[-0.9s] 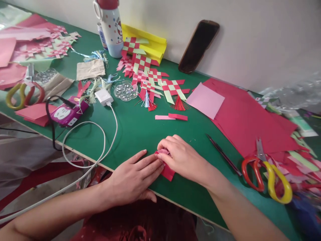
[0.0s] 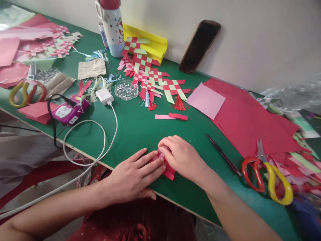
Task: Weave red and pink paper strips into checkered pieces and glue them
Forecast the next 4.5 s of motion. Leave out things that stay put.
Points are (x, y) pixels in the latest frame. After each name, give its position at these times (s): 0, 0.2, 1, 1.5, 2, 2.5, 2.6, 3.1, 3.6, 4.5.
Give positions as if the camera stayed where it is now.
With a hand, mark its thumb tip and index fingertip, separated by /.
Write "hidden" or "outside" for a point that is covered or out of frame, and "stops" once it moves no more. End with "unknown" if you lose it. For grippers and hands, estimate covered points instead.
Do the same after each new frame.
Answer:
red and pink woven paper piece: (165, 162) (165, 162) (165, 160) (165, 160) (164, 160) (171, 162) (170, 161) (167, 158) (171, 160) (165, 154)
left hand: (157, 199)/(166, 167) (157, 199)/(165, 167) (162, 165)/(171, 156) (161, 169)/(171, 154) (161, 161)/(155, 152) (163, 160)/(162, 163) (165, 159)/(163, 160) (160, 165)/(168, 142) (164, 164)/(172, 157) (179, 209)/(179, 172)
right hand: (162, 146)/(161, 152) (163, 145)/(160, 148) (172, 177)/(163, 170) (174, 178)/(164, 171) (173, 178)/(166, 170) (174, 179)/(168, 170) (175, 178)/(170, 170) (175, 179)/(169, 172) (176, 179)/(170, 171) (179, 154)/(177, 155)

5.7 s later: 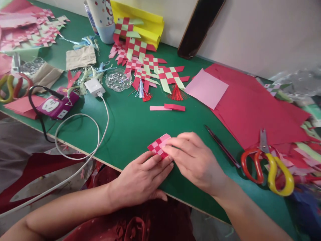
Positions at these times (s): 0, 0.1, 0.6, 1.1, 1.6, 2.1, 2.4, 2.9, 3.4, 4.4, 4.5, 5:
red and pink woven paper piece: (160, 147) (161, 147) (160, 151) (161, 150) (162, 150) (167, 151) (168, 152) (183, 156) (195, 146) (191, 134) (191, 134) (184, 121)
left hand: (170, 202)/(173, 165) (171, 201)/(174, 163) (160, 195)/(162, 170) (158, 159)/(154, 138) (154, 143)/(157, 140) (158, 142)/(160, 144) (163, 143)/(167, 134) (182, 148)/(185, 140) (196, 139)/(196, 137) (192, 126)/(185, 121) (192, 126)/(185, 120) (185, 113)/(177, 109)
right hand: (172, 151)/(161, 147) (167, 153)/(157, 149) (168, 149)/(158, 149) (164, 161)/(159, 146) (165, 160)/(160, 147) (167, 161)/(165, 154) (167, 161)/(165, 156) (193, 141)/(186, 132) (208, 132)/(201, 136) (224, 130)/(206, 126) (219, 132)/(198, 128) (224, 135)/(210, 150)

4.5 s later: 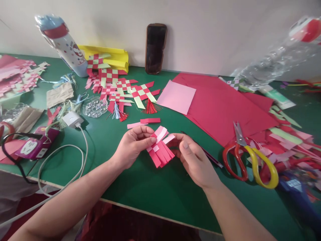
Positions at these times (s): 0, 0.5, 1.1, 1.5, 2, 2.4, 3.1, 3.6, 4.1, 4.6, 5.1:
red and pink woven paper piece: (160, 147) (151, 136) (161, 148) (164, 151) (144, 191) (137, 205) (138, 180) (140, 178) (138, 177) stops
left hand: (158, 139)/(153, 134) (148, 129)/(143, 125) (158, 140)/(153, 135) (162, 146)/(157, 138) (135, 182)/(145, 185) (128, 193)/(135, 196) (132, 206)/(140, 195) (139, 187)/(138, 189) (138, 183)/(142, 174) (141, 183)/(141, 177) (138, 183)/(143, 181)
right hand: (180, 140)/(168, 138) (183, 143)/(179, 158) (166, 152)/(158, 151) (167, 149)/(165, 156) (156, 189)/(142, 183) (146, 206)/(134, 201) (138, 176)/(142, 185) (147, 174)/(146, 175) (149, 191)/(141, 190) (152, 180)/(150, 173) (138, 200)/(137, 190)

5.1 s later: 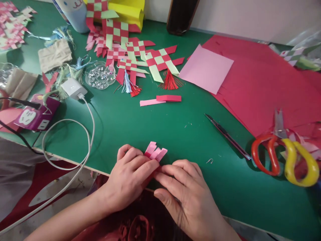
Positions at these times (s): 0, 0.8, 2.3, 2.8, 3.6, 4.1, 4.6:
right hand: (157, 187)/(154, 175) (163, 174)/(160, 176) (160, 192)/(154, 188) (174, 172)/(163, 163) (164, 176)/(156, 169) (163, 175)/(157, 173) (166, 173)/(160, 168)

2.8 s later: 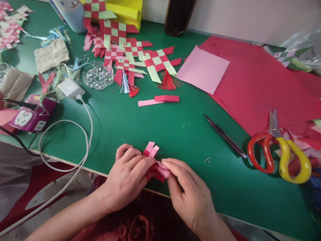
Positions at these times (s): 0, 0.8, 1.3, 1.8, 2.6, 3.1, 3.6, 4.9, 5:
left hand: (150, 166)/(155, 163) (150, 164)/(151, 165) (154, 167)/(157, 161) (151, 166)/(153, 162) (152, 167)/(160, 160) (151, 166)/(157, 155) (152, 167)/(158, 159) (153, 168)/(154, 163) (154, 168)/(156, 163)
right hand: (172, 171)/(161, 163) (163, 175)/(155, 169) (162, 174)/(155, 173) (165, 172)/(158, 168) (164, 173)/(155, 172) (164, 174)/(156, 170) (162, 173)/(155, 172) (166, 151)/(168, 138) (166, 150)/(167, 140)

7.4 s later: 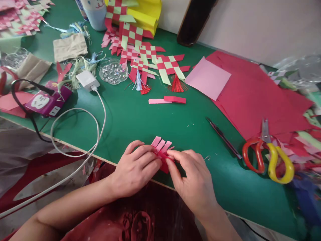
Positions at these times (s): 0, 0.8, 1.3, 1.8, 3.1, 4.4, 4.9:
red and pink woven paper piece: (161, 153) (160, 156) (161, 156) (160, 156) (160, 156) (170, 166) (177, 152)
left hand: (157, 162)/(161, 161) (154, 162)/(158, 159) (151, 164)/(157, 158) (149, 163)/(154, 158) (152, 167)/(161, 156) (171, 171)/(174, 164) (178, 157)/(173, 154)
right hand: (169, 159)/(166, 155) (169, 158)/(166, 154) (172, 159)/(172, 157) (171, 163)/(167, 157) (166, 173)/(161, 166) (180, 168)/(176, 164) (186, 160)/(180, 149)

